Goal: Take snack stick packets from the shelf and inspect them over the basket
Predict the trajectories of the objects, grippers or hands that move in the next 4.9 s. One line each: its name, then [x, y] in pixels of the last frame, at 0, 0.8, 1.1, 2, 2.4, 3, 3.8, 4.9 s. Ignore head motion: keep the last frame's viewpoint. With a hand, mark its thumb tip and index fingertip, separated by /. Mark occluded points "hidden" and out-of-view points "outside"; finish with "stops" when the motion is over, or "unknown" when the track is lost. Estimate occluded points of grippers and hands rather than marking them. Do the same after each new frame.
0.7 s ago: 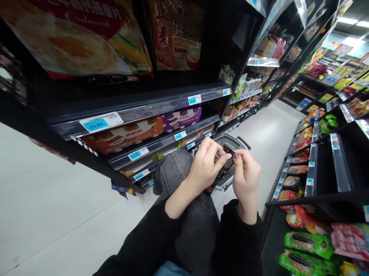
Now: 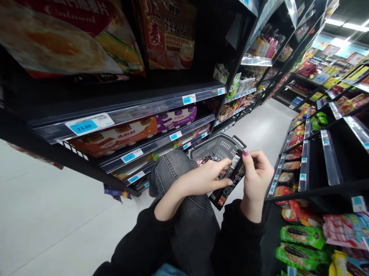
black snack stick packet: [228, 180] [244, 162] [245, 160] [235, 160] [238, 154] [196, 145] [170, 146] [225, 152]
left hand: [232, 182]/[233, 172] [228, 166]/[237, 154] [225, 164]/[231, 153] [227, 176]/[225, 168] [216, 160]/[215, 148] [159, 121]/[171, 127] [151, 122]/[159, 123] [227, 163]/[230, 145]
right hand: [245, 152]/[243, 162] [263, 150]/[263, 157] [270, 151]/[269, 158] [237, 155]/[243, 151] [262, 149]/[258, 152] [216, 159]/[212, 162] [186, 162]/[188, 170] [241, 149]/[238, 151]

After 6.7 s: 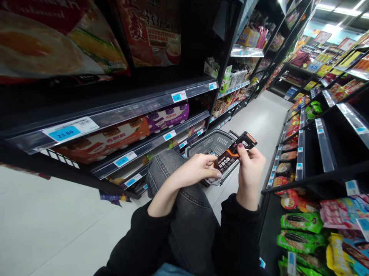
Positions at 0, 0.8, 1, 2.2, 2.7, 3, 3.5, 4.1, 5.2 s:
black snack stick packet: [229, 157] [232, 156] [231, 152] [236, 158] [226, 162] [211, 146] [219, 148] [221, 155] [223, 166]
left hand: [223, 177]/[219, 174] [217, 167]/[219, 165] [216, 162]/[220, 155] [205, 162]/[209, 154] [199, 155]/[202, 145] [194, 143]/[193, 139] [198, 153]/[197, 144] [200, 160]/[204, 154] [210, 183]/[223, 177]
right hand: [238, 144]/[235, 145] [249, 142]/[250, 141] [249, 142]/[251, 142] [255, 159]/[255, 156] [237, 172]/[243, 171] [245, 160]/[239, 140] [245, 152]/[254, 147] [247, 153]/[263, 141] [239, 150]/[247, 147]

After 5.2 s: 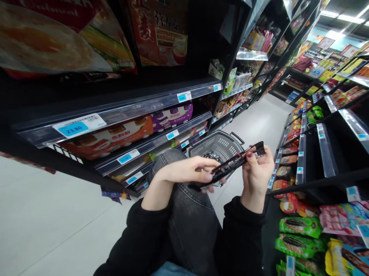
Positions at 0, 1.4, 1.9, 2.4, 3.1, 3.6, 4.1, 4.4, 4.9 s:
black snack stick packet: [229, 166] [232, 160] [220, 174] [214, 180] [214, 175] hidden hidden hidden hidden
black snack stick packet: [95, 76] [95, 76] [95, 76] [71, 80] [89, 79] [146, 84] [233, 155] [235, 161] [232, 166]
left hand: [218, 182]/[230, 177] [235, 178]/[230, 180] [167, 124]/[170, 126] [93, 92]/[82, 82] [100, 92]/[90, 85] [144, 98]/[146, 102] [233, 171]/[231, 171] [237, 181]/[228, 176] [229, 194]/[229, 170]
right hand: [246, 152]/[254, 149] [235, 144]/[235, 143] unknown

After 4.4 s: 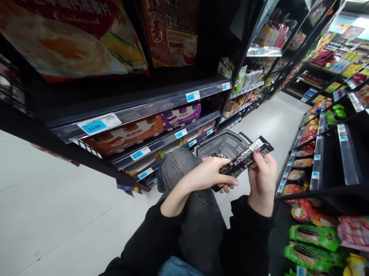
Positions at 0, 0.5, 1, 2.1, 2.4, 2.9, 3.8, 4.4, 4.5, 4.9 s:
black snack stick packet: [242, 163] [239, 168] [222, 155] [210, 147] [210, 150] [227, 157] [234, 170] [239, 171] [243, 172] [244, 167]
left hand: [244, 183]/[235, 178] [236, 196]/[237, 171] [213, 156]/[209, 143] [225, 149]/[221, 135] [225, 147]/[224, 137] [239, 160]/[240, 153] [246, 176]/[244, 177] [247, 187]/[246, 183] [242, 191]/[243, 186] [233, 175]/[232, 177]
right hand: [256, 149]/[251, 149] [261, 150]/[254, 148] [252, 155]/[254, 149] [236, 158]/[239, 149] [238, 159]/[236, 158] [248, 151]/[247, 147] [245, 151]/[246, 150] [255, 147]/[253, 150] [264, 149]/[261, 151] [275, 150]/[273, 152]

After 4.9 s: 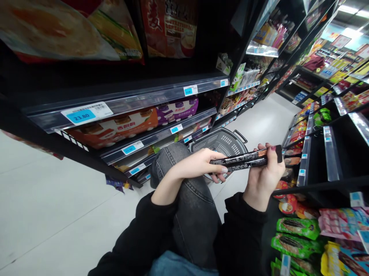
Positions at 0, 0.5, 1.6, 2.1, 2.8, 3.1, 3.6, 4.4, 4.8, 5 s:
black snack stick packet: [245, 160] [244, 151] [243, 154] [242, 155] [241, 156] [241, 156] [242, 155] [239, 155] [237, 155] [236, 156]
left hand: [232, 170]/[230, 172] [229, 157]/[232, 151] [231, 172]/[231, 166] [231, 175]/[231, 167] [230, 175]/[229, 170] [229, 176]/[228, 170] [231, 157]/[231, 172] [233, 165]/[229, 166] [235, 170]/[230, 163] [236, 169]/[227, 165]
right hand: [272, 146]/[270, 148] [270, 146]/[261, 139] [250, 144]/[249, 140] [250, 144]/[248, 140] [249, 143]/[247, 140] [249, 144]/[246, 140] [251, 147]/[249, 140] [252, 144]/[255, 138] [245, 143]/[251, 138] [243, 143]/[246, 138]

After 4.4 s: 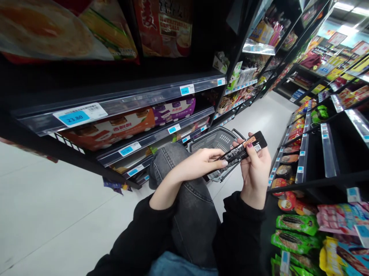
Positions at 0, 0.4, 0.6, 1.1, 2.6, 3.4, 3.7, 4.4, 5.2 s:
black snack stick packet: [236, 154] [234, 154] [233, 155] [228, 159] [197, 140] [183, 136] [192, 130] [200, 127] [229, 140]
left hand: [230, 164]/[227, 165] [233, 169]/[228, 162] [233, 168]/[224, 164] [230, 160]/[219, 166] [195, 128]/[197, 132] [167, 114]/[170, 120] [198, 129]/[194, 126] [212, 137]/[204, 128] [228, 165]/[229, 154]
right hand: [249, 142]/[252, 136] [242, 142]/[249, 137] [240, 142]/[243, 137] [233, 144]/[250, 134] [209, 155]/[205, 145] [201, 151]/[194, 142] [205, 148]/[201, 138] [201, 154]/[205, 147] [221, 151]/[229, 140]

